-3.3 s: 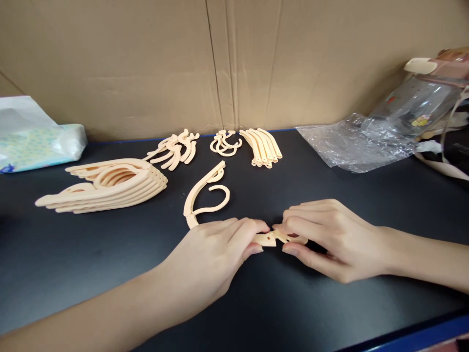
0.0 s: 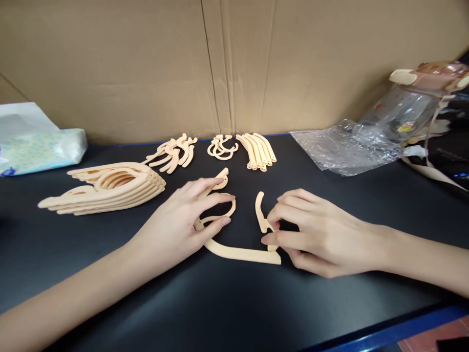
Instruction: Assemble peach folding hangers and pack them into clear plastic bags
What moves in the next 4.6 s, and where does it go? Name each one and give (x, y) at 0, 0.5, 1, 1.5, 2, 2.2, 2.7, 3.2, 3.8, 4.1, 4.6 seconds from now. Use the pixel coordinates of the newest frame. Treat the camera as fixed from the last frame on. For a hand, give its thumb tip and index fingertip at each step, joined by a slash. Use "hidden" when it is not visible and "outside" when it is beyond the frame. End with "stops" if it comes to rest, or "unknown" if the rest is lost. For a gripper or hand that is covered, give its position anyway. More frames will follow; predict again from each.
peach folding hanger: (224, 250) (222, 256) (228, 243) (228, 245) (241, 242) (246, 242) (251, 239) (250, 235) (246, 230) (243, 231) (232, 270)
peach hanger end piece: (265, 223) (271, 212) (252, 220) hidden hidden hidden hidden hidden hidden hidden hidden
left hand: (230, 215)/(232, 198) (189, 212)/(220, 205) (194, 211)/(213, 203) (195, 217)/(217, 209) (201, 232)/(227, 222) (205, 237)/(231, 223) (209, 241)/(225, 228) (212, 241)/(226, 229) (212, 242)/(224, 231) (213, 249)/(224, 241) (211, 288)/(243, 236)
right hand: (281, 243)/(272, 247) (271, 250)/(276, 232) (281, 236)/(263, 234) (283, 231)/(258, 235) (277, 223)/(261, 221) (275, 222)/(264, 218) (276, 218)/(266, 216) (275, 231)/(263, 229) (272, 252)/(263, 238) (275, 274)/(259, 241) (278, 290)/(247, 248)

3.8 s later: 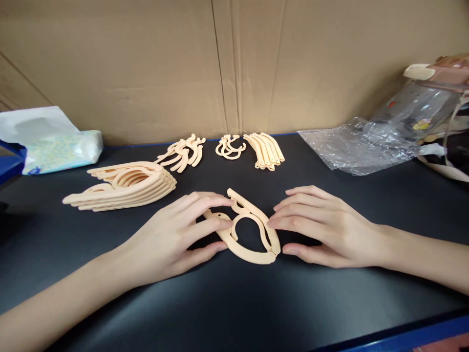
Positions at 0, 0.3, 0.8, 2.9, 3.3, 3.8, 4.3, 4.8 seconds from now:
peach folding hanger: (256, 228) (253, 229) (244, 266) (110, 234) stops
pair of peach hanger end pieces: hidden hidden hidden hidden hidden (192, 150) (194, 144) (205, 152)
left hand: (222, 238)/(234, 228) (224, 245)/(234, 238) (222, 284)/(253, 233) (209, 246)/(234, 220) (224, 245)/(243, 217) (221, 194)/(221, 180) (218, 172)/(203, 159) (221, 178)/(208, 171)
right hand: (284, 249)/(274, 236) (286, 271)/(269, 239) (290, 288)/(257, 245) (286, 272)/(269, 249) stops

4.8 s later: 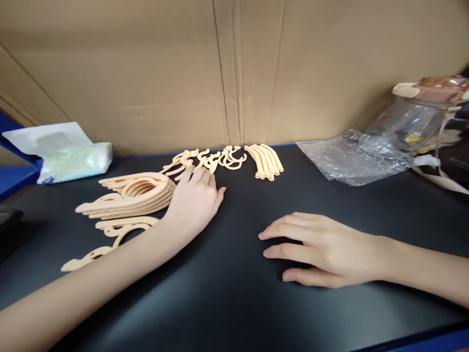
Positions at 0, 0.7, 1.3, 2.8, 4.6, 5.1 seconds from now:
pair of peach hanger end pieces: (209, 164) (219, 203) (241, 203) (239, 219) (261, 229) (270, 262)
peach hanger hook: hidden hidden hidden (240, 215) (241, 237) (252, 261)
left hand: (223, 188)/(211, 181) (248, 254)/(230, 228) (220, 234)/(240, 229) (216, 224)/(233, 223) (242, 245)/(247, 245) (249, 268)/(256, 273)
right hand: (284, 278)/(268, 258) (285, 278)/(268, 258) (267, 190)/(263, 189) (252, 218)/(261, 224) unknown

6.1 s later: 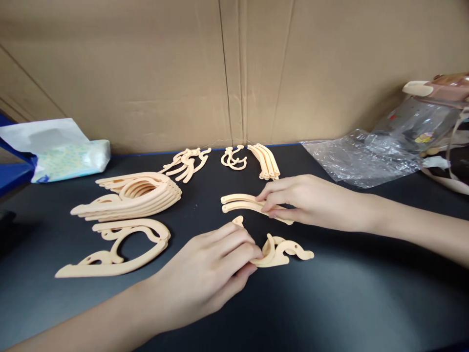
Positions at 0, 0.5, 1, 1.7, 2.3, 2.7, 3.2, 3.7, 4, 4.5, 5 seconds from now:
pair of peach hanger end pieces: (278, 253) (281, 255) (277, 266) stops
peach hanger hook: (261, 258) (262, 258) (247, 252) (254, 238) (260, 186) (261, 180) (265, 214) (254, 203) (249, 211) (245, 212) (255, 197)
curved peach hanger arm: (258, 208) (254, 204) (249, 207) (247, 212) (252, 222) (228, 257) (233, 240) (233, 239) (235, 243) (197, 264) (196, 254)
left hand: (253, 262)/(263, 265) (253, 265)/(265, 265) (219, 221)/(241, 207) (227, 224)/(235, 218) (229, 220)/(232, 210) (219, 200)/(221, 199) (256, 228)/(254, 245) (257, 232)/(234, 260) (257, 240)/(233, 276) (242, 269)/(238, 293) (242, 261)/(239, 263)
right hand: (270, 212)/(266, 219) (269, 206)/(267, 215) (260, 247)/(243, 238) (259, 241)/(271, 246) (265, 194)/(272, 197) (264, 182)/(267, 187) (268, 199)/(267, 216) (252, 250)/(244, 242) (254, 241)/(250, 241) (254, 237)/(242, 233) (257, 239)/(267, 232)

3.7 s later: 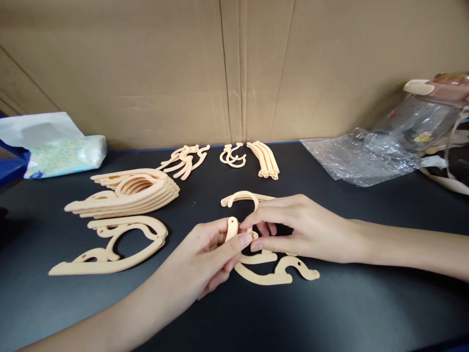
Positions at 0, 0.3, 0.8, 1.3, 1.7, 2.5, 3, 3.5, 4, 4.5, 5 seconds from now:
peach hanger hook: (253, 200) (247, 208) (244, 210) (254, 194) (252, 190) (249, 200) (255, 196) (254, 198) (238, 197) (222, 190) (237, 199)
curved peach hanger arm: (231, 237) (233, 241) (195, 262) (194, 252) (200, 226) (208, 220) (207, 226) (238, 250) (208, 290) (203, 279) (200, 281)
curved peach hanger arm: (256, 197) (256, 197) (256, 197) (256, 197) (256, 197) (256, 197) (256, 197) (256, 197) (254, 197) (261, 200) (268, 225)
left hand: (255, 229)/(232, 258) (255, 238)/(231, 274) (240, 266)/(236, 290) (240, 259)/(237, 261) (239, 234)/(237, 237) (242, 232)/(237, 241) (241, 233)/(237, 236) (253, 246)/(255, 241) (251, 238)/(245, 231) (233, 210)/(230, 218) (237, 217)/(241, 231)
right hand: (251, 247)/(243, 240) (252, 239)/(248, 238) (252, 235)/(241, 230) (256, 237)/(266, 230) (253, 228)/(246, 218) (254, 239)/(256, 233) (254, 233)/(247, 219) (258, 238)/(254, 225) (258, 203)/(253, 194) (267, 197)/(274, 210) (266, 205)/(288, 222)

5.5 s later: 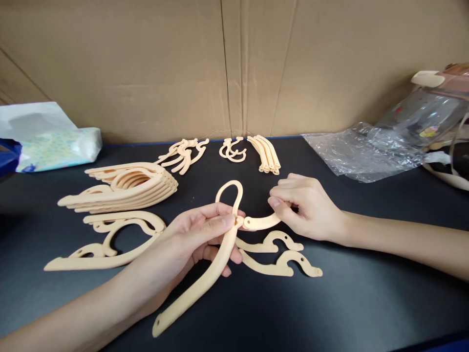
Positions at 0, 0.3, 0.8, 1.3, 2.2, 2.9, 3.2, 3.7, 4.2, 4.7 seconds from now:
peach hanger hook: (239, 193) (238, 193) (244, 196) (247, 194) (245, 194) (240, 186) (237, 164) (289, 186) (287, 209) (315, 205)
curved peach hanger arm: (204, 281) (205, 285) (201, 280) (204, 277) (206, 277) (230, 234) (241, 227) (259, 232) (271, 254) (277, 264)
curved peach hanger arm: (273, 220) (273, 224) (273, 220) (275, 220) (272, 225) (269, 215) (277, 192) (316, 207) (326, 203) (325, 214)
left hand: (242, 215)/(245, 223) (244, 218)/(240, 235) (245, 219)/(246, 231) (248, 219)/(252, 232) (253, 224)/(247, 240) (249, 228)/(241, 215) (248, 238)/(244, 199) (233, 233)/(257, 231) (246, 254)/(276, 253) (245, 259)/(278, 261)
right hand: (270, 198)/(294, 214) (270, 201)/(295, 216) (273, 198)/(293, 213) (277, 201)/(291, 214) (268, 200)/(288, 218) (262, 196)/(285, 217) (273, 171)/(297, 193) (311, 231)/(318, 209) (296, 190)/(305, 157) (299, 207)/(294, 160)

